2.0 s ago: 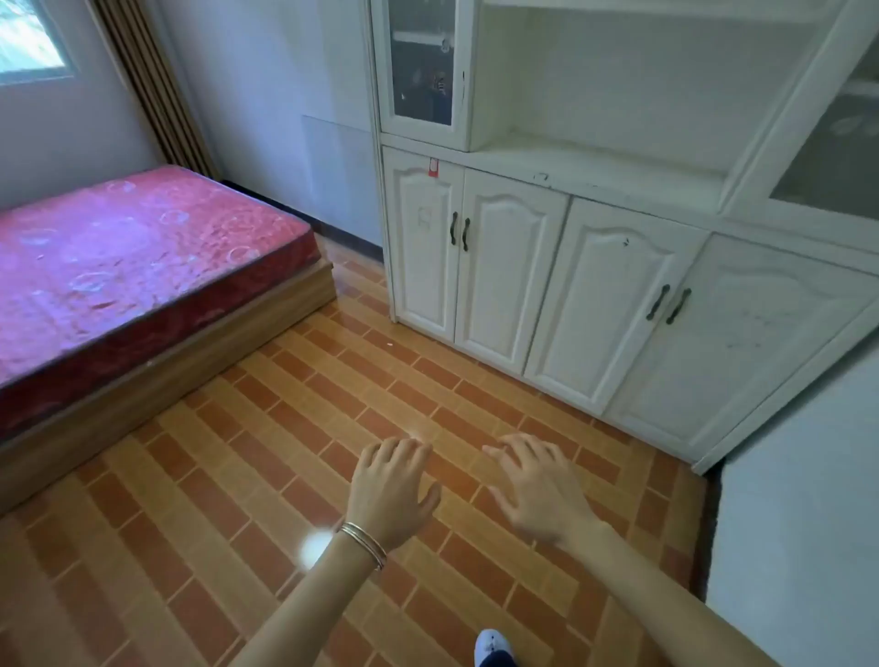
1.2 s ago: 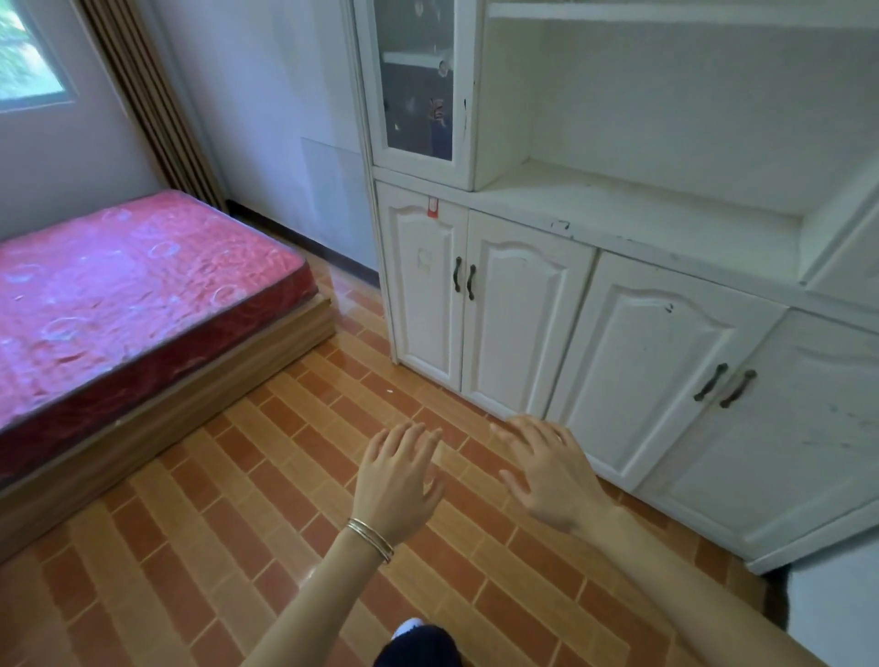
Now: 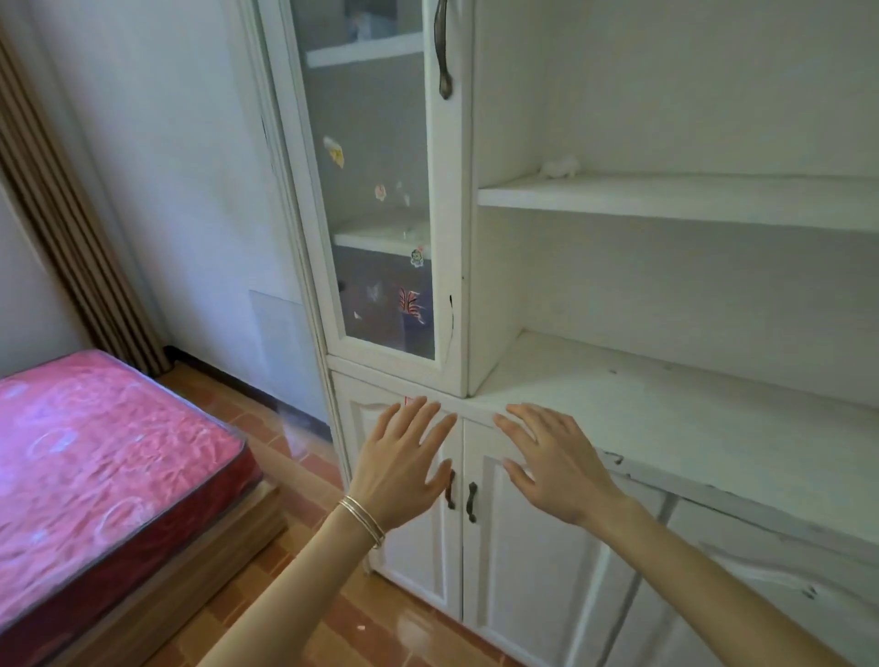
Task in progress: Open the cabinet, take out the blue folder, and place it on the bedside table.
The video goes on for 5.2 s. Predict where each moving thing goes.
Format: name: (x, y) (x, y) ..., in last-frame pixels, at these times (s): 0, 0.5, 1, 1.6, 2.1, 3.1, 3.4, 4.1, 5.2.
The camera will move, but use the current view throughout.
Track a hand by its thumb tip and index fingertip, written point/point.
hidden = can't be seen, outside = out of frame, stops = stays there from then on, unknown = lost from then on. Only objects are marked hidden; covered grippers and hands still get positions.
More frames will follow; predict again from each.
white glass-paneled cabinet door with stickers: (378, 186) (378, 186) (371, 169) (351, 179) (352, 194) (206, 240) (171, 230) (160, 222) (261, 282)
left hand: (452, 459)/(447, 421) (463, 353)/(468, 331) (454, 320)/(467, 297) (440, 318)/(456, 301) (427, 326)/(442, 308) (208, 378)/(236, 361) (153, 381)/(180, 355) (115, 371)/(139, 352) (318, 366)/(329, 342)
right hand: (508, 458)/(504, 423) (510, 363)/(512, 342) (499, 334)/(504, 311) (494, 336)/(505, 314) (482, 367)/(490, 345) (263, 392)/(285, 364) (208, 397)/(232, 368) (189, 388)/(217, 363) (380, 337)/(388, 319)

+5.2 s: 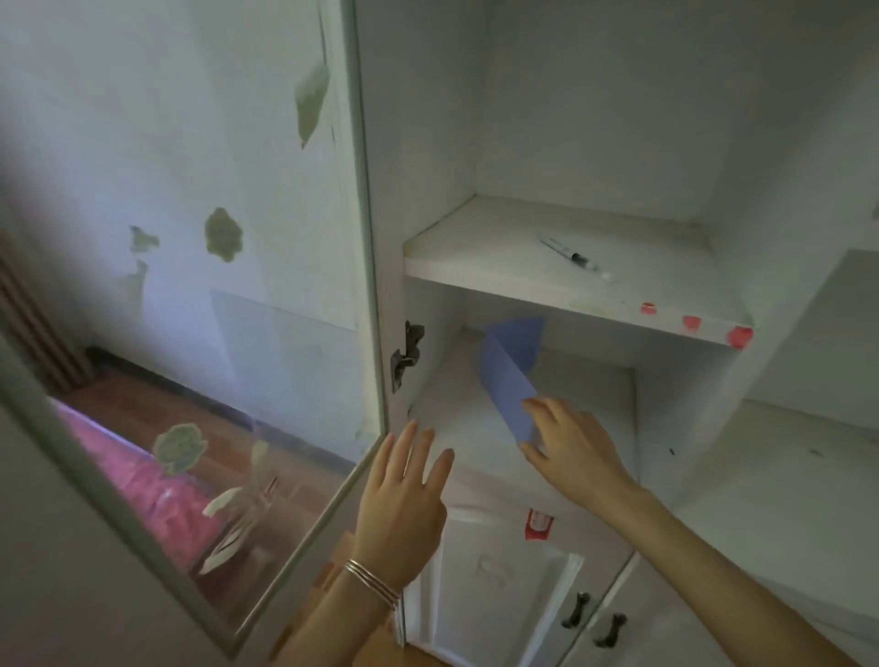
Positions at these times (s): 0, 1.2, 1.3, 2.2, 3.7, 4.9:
blue L-shaped folder: (508, 371) (570, 498) (592, 533) hidden hidden hidden
left hand: (427, 510)/(441, 462) (531, 509)/(560, 464) (557, 530)/(586, 495) unknown
right hand: (525, 446)/(527, 409) (647, 534)/(639, 532) (680, 573)/(669, 569) unknown

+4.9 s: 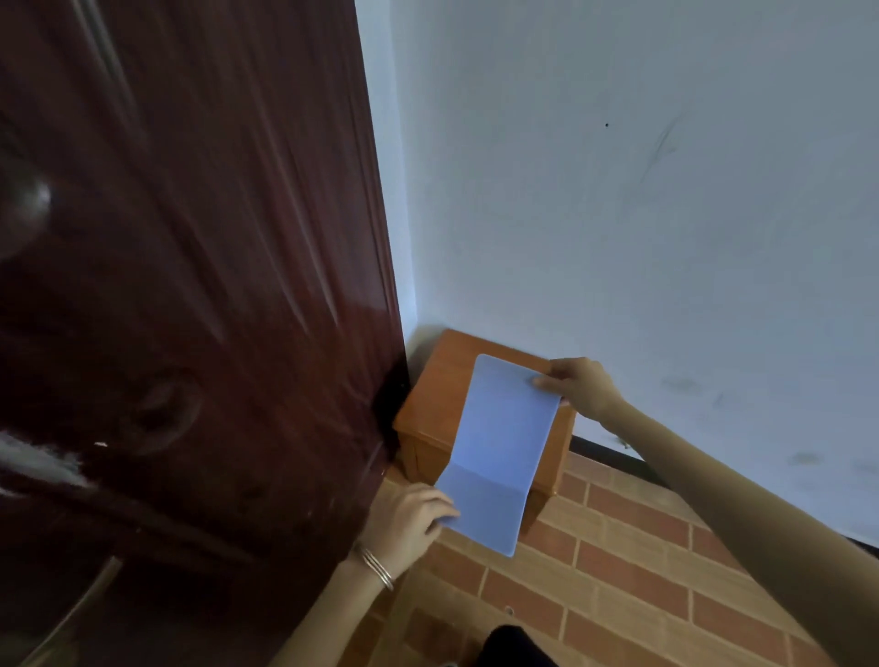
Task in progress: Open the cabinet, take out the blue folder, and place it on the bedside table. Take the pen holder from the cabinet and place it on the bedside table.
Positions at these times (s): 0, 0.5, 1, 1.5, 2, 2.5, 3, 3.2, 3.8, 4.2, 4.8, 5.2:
blue L-shaped folder: (493, 457) (495, 357) (471, 348) (459, 353) (461, 361) (460, 335) (461, 326) (461, 327) (464, 328) (463, 315) (463, 315) hidden
left hand: (437, 544)/(457, 525) (461, 405)/(467, 398) (439, 399)/(450, 385) (436, 402)/(441, 391) (437, 399)/(437, 386) (445, 367)/(441, 352) (442, 359)/(442, 343) (443, 359)/(443, 342) (444, 357)/(447, 343) (463, 310)/(469, 306) (611, 344)/(629, 345) outside
right hand: (533, 380)/(556, 395) (525, 304)/(521, 303) (499, 310)/(492, 308) (481, 322)/(474, 321) (472, 411)/(470, 393) (461, 374)/(466, 362) (458, 365)/(465, 354) (458, 364)/(465, 354) (464, 365)/(467, 352) (495, 332)/(499, 311) (651, 393)/(681, 385) outside

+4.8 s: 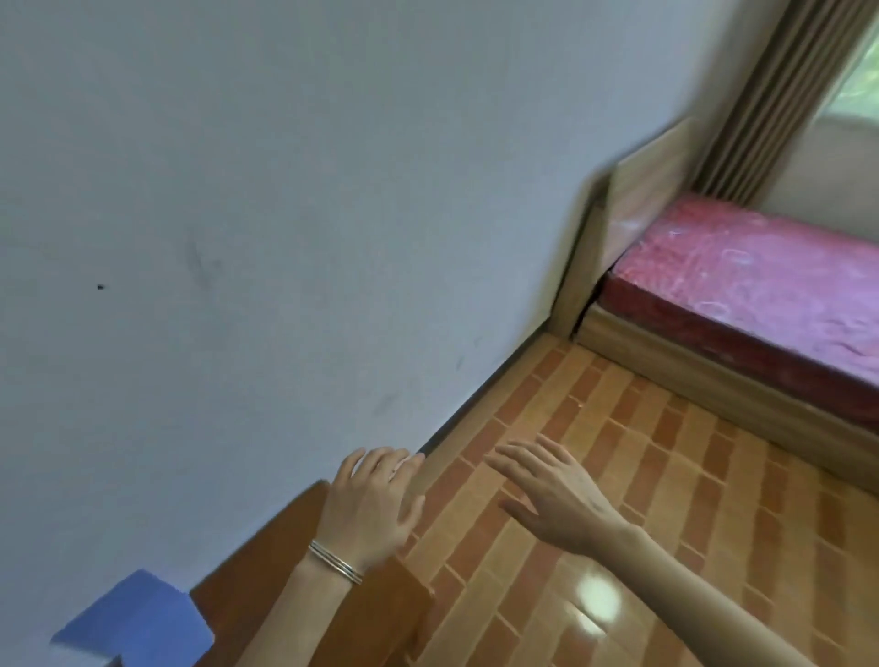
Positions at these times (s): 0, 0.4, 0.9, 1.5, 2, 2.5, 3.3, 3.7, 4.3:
left hand: (420, 498)/(418, 471) (821, 658)/(791, 613) outside outside outside unknown
right hand: (495, 496)/(486, 455) outside outside outside outside unknown

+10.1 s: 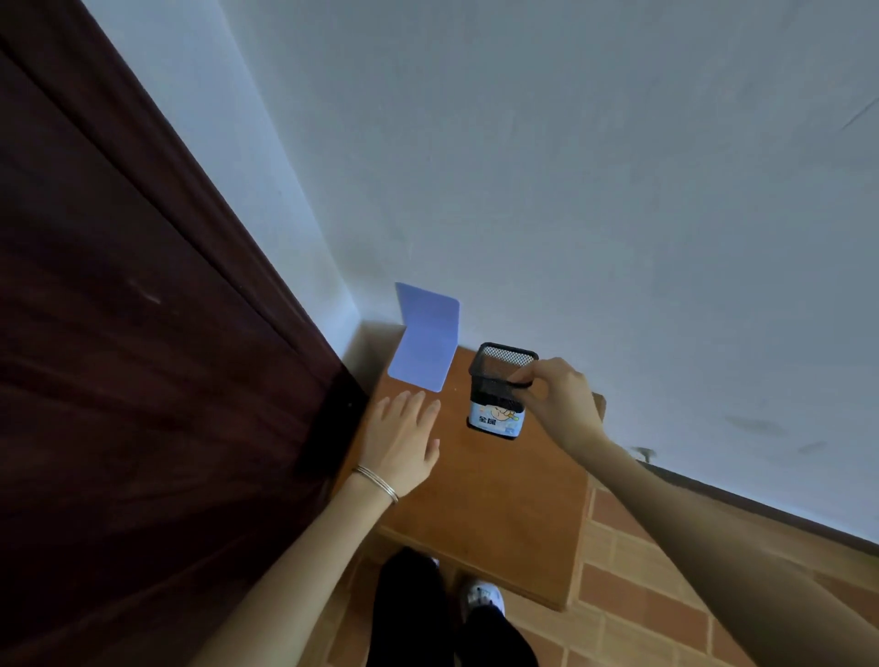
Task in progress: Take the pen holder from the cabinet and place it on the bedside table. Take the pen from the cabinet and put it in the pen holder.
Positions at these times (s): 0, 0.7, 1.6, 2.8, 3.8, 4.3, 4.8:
black mesh pen holder with blue label: (500, 392) (463, 361) (467, 350) hidden hidden hidden hidden
left hand: (429, 453)/(427, 414) (430, 408)/(435, 381) (432, 404)/(438, 379) unknown
right hand: (521, 386)/(512, 378) (475, 381)/(470, 376) (474, 374)/(471, 355) unknown

